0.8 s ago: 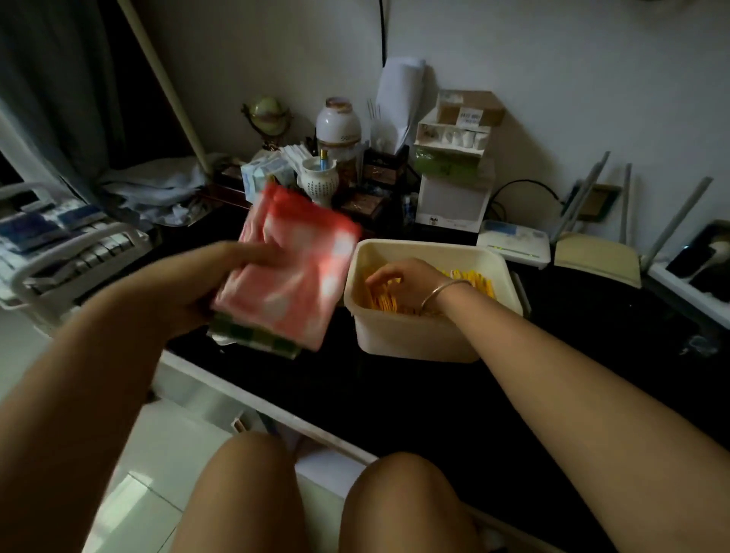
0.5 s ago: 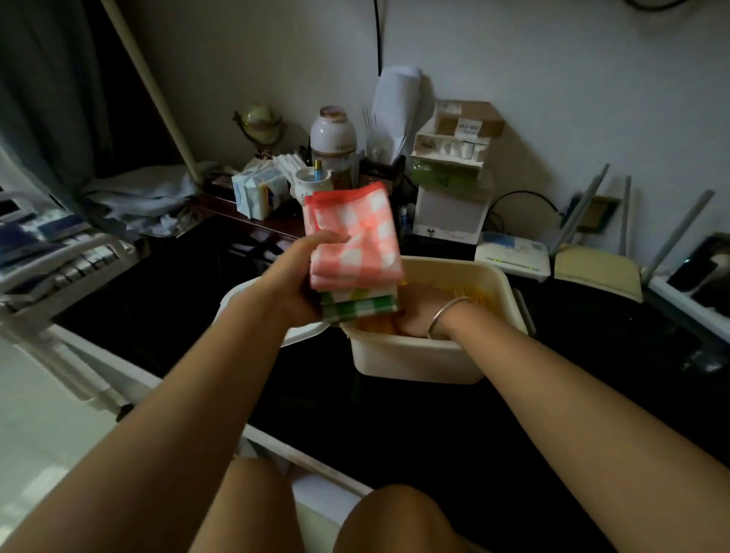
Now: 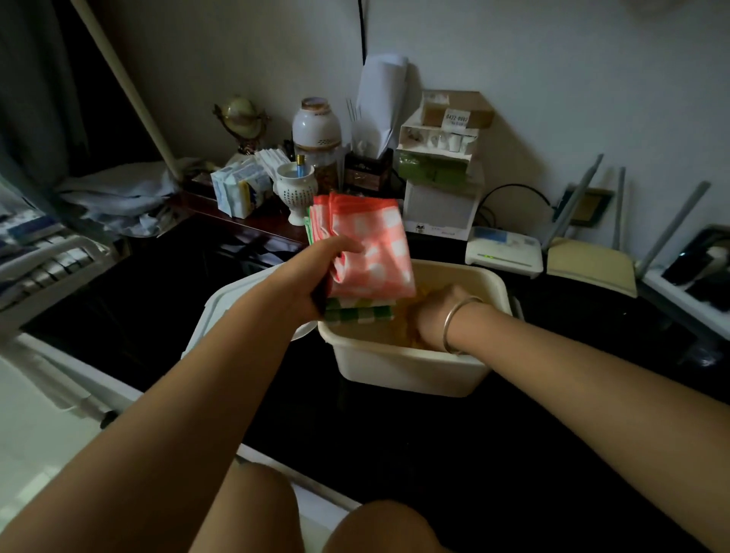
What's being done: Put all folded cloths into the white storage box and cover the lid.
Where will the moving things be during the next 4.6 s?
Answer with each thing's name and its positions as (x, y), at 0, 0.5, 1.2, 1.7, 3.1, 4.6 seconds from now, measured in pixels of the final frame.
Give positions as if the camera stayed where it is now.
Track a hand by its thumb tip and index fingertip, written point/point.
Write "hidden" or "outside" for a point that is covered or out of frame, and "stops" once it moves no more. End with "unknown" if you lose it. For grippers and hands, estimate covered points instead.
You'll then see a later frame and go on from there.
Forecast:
stack of red and green checked cloths: (363, 257) (386, 289) (389, 303) (388, 317) (384, 309) (375, 321)
bunch of folded yellow cloths: (420, 319) (439, 326) (450, 338) (453, 337) (453, 323) (455, 329)
white lid with grey handle: (237, 308) (237, 308) (237, 308) (237, 308) (237, 308) (257, 300)
left hand: (367, 254)/(368, 257) (412, 286)/(341, 228) (399, 343)/(368, 258) (410, 320)/(396, 271) (400, 336)/(400, 320) (256, 329)/(270, 289)
right hand: (415, 325)/(412, 321) (418, 341)/(408, 330) (429, 314)/(414, 318) (423, 316)/(424, 279) (442, 330)/(409, 300) (415, 365)/(394, 340)

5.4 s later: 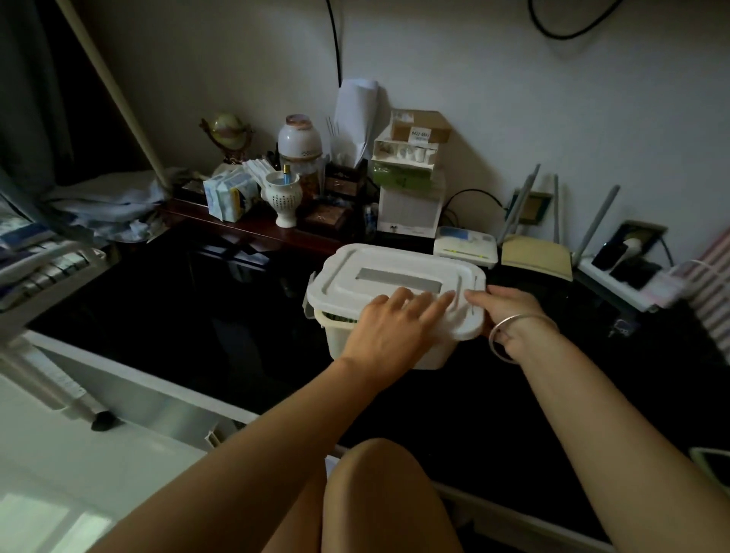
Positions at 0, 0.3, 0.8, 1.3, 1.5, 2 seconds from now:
white lid with grey handle: (398, 282) (405, 288) (395, 290) (397, 286) (400, 282) (415, 231)
white storage box: (394, 316) (394, 316) (394, 316) (397, 313) (397, 311) (412, 256)
left hand: (426, 333)/(445, 289) (346, 293)/(343, 270) (334, 293)/(313, 302) (330, 286)/(292, 286) (338, 295)/(331, 307) (370, 265)/(368, 242)
right hand: (456, 294)/(465, 289) (466, 293)/(470, 295) (447, 287)/(459, 304) (457, 282)/(484, 285) (462, 303)/(472, 318) (448, 255)/(459, 261)

